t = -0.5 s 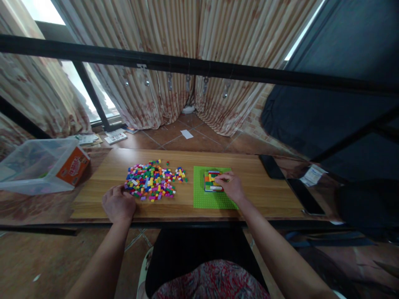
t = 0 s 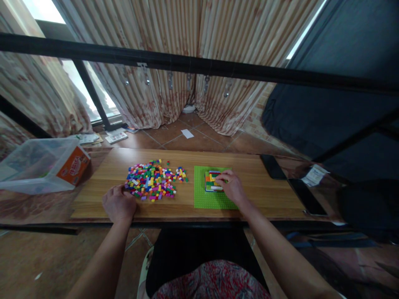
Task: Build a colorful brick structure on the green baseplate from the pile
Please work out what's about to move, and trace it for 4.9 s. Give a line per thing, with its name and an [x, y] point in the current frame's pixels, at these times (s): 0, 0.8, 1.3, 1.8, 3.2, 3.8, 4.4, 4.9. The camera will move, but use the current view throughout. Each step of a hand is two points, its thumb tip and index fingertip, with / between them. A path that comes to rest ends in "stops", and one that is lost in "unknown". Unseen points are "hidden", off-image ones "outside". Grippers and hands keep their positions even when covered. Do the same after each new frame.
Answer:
right hand: [216, 180]/[215, 181] [220, 172]/[224, 167] [214, 176]/[217, 170] [219, 176]/[217, 171] [226, 175]/[222, 174] [224, 188]/[220, 183] [224, 188]/[219, 186] [197, 171]/[193, 170]

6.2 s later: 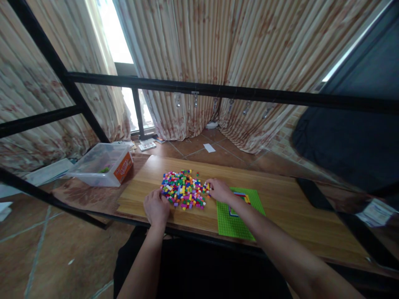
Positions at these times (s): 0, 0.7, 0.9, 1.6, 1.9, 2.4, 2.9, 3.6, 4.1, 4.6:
small yellow brick: [208, 186] [213, 183] [237, 182] [254, 207] [255, 201] [247, 195] [248, 195] [246, 196] [248, 197] [247, 199]
right hand: [210, 192]/[205, 185] [218, 184]/[212, 180] [239, 184]/[234, 181] [257, 209]/[253, 210] [257, 204]/[253, 204] [249, 197]/[245, 195] [252, 196]/[246, 195] [247, 194]/[244, 193] [249, 194]/[244, 193] unknown

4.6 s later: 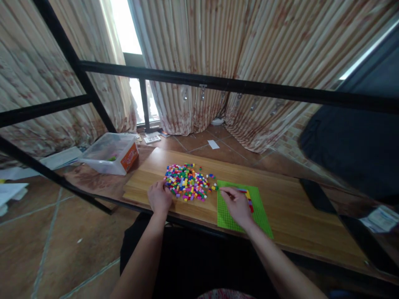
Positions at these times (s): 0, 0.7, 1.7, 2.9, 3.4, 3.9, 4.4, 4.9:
small yellow brick: hidden hidden [230, 210] [234, 188] stops
left hand: [165, 187]/[167, 183] [166, 188]/[168, 184] [232, 210]/[227, 206] [228, 194]/[234, 190] [229, 195]/[235, 190] [228, 194]/[232, 191] [230, 194]/[232, 190] [233, 193]/[235, 189]

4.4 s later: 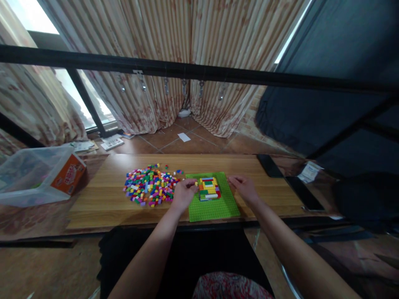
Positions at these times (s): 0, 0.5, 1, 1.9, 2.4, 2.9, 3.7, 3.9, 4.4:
left hand: [197, 188]/[199, 183] [199, 187]/[201, 181] [200, 189]/[200, 185] [197, 184]/[201, 184] [200, 186]/[203, 185] [200, 184]/[201, 186] [200, 182]/[201, 181] [200, 183]/[201, 181] [195, 179]/[195, 179]
right hand: [229, 177]/[227, 180] [237, 186]/[234, 187] stops

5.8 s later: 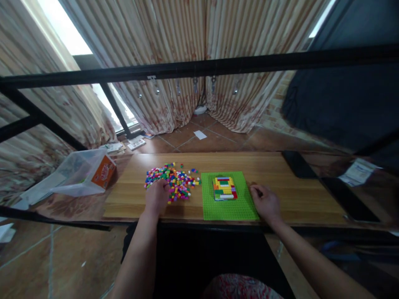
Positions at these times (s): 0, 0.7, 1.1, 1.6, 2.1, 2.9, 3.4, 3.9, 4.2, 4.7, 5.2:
left hand: [167, 186]/[169, 188] [216, 187]/[217, 187] [217, 188]/[216, 187] [219, 188]/[218, 187] [221, 186]/[217, 188] [218, 183]/[216, 187] [206, 184]/[208, 187] [163, 191]/[164, 187] [168, 181]/[170, 181] [170, 180]/[171, 180] [175, 175]/[175, 176]

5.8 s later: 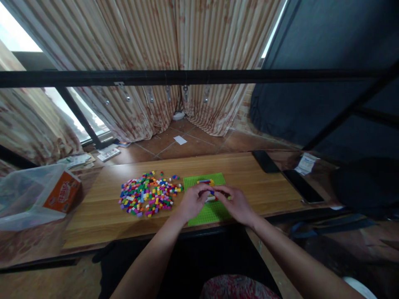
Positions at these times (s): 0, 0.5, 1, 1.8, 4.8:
left hand: [209, 194]/[215, 193] [191, 190]/[195, 191] [196, 190]/[198, 193] [198, 188]/[197, 194] unknown
right hand: [217, 193]/[212, 190] [218, 188]/[216, 189] [214, 188]/[213, 189] [209, 187]/[214, 188] [157, 195]/[155, 197]

